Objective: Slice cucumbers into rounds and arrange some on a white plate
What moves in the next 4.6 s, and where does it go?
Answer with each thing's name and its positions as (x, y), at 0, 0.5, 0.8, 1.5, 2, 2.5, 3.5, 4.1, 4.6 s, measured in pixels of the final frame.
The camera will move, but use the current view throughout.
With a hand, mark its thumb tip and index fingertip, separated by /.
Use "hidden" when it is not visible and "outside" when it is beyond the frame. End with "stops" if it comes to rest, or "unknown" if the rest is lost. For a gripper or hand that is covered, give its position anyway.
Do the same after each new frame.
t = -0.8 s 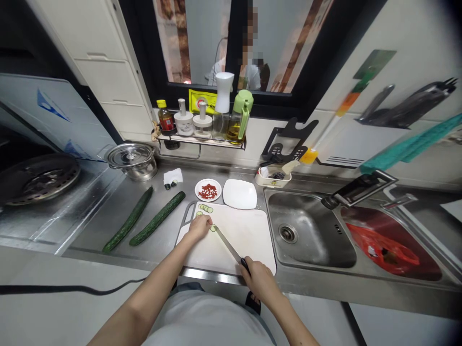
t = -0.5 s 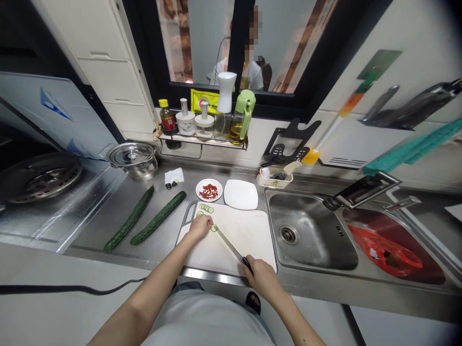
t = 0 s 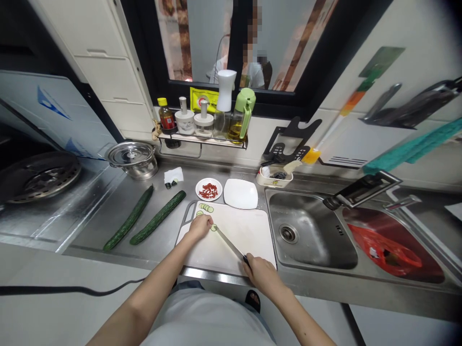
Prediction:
black-handled kitchen knife: (233, 248) (233, 247) (232, 247) (232, 248) (233, 248) (232, 247) (233, 244) (238, 251) (244, 247)
right hand: (245, 262)/(247, 263) (245, 260)/(247, 262) (244, 260)/(245, 261) (243, 261)/(245, 262) (244, 261)/(246, 263) (243, 258)/(245, 259) (244, 256)/(246, 256) (253, 267)/(255, 271) (252, 261)/(253, 268)

